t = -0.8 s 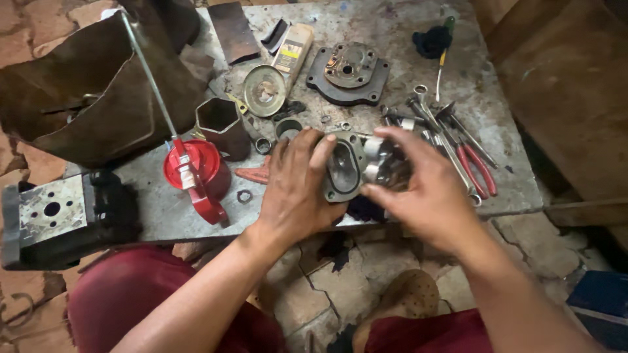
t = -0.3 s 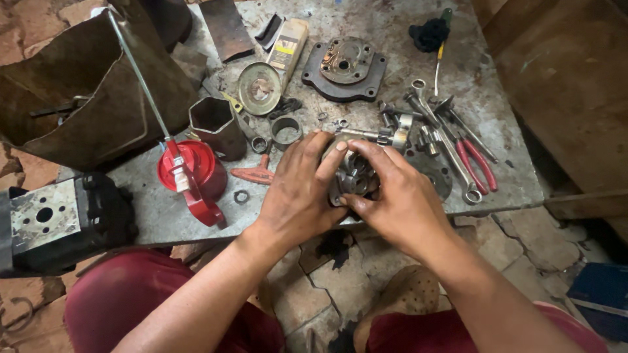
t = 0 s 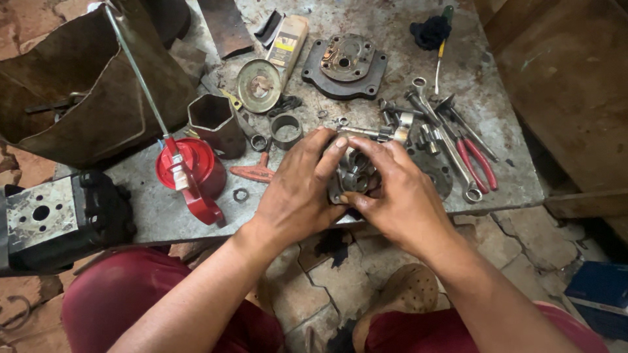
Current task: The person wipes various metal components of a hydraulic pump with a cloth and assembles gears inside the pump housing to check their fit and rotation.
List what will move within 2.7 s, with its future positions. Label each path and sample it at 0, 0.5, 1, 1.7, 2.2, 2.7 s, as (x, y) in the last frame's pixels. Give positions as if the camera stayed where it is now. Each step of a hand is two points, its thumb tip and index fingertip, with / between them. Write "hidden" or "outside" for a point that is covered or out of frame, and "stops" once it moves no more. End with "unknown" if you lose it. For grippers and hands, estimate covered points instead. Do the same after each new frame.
grey metal pump housing: (332, 172) (332, 170) (326, 169) (331, 160) (330, 157) (325, 159)
steel gear and bushing assembly: (358, 174) (358, 172) (353, 177) (353, 175) (352, 167) (345, 165)
left hand: (347, 206)/(340, 141) (340, 206)/(314, 118) (332, 164)/(316, 122) (328, 164)/(317, 126) (331, 180)/(314, 132) (328, 188)/(309, 139)
right hand: (348, 201)/(353, 137) (350, 204)/(351, 138) (345, 206)/(344, 144) (344, 199)/(343, 139) (350, 199)/(347, 141) (340, 193)/(337, 145)

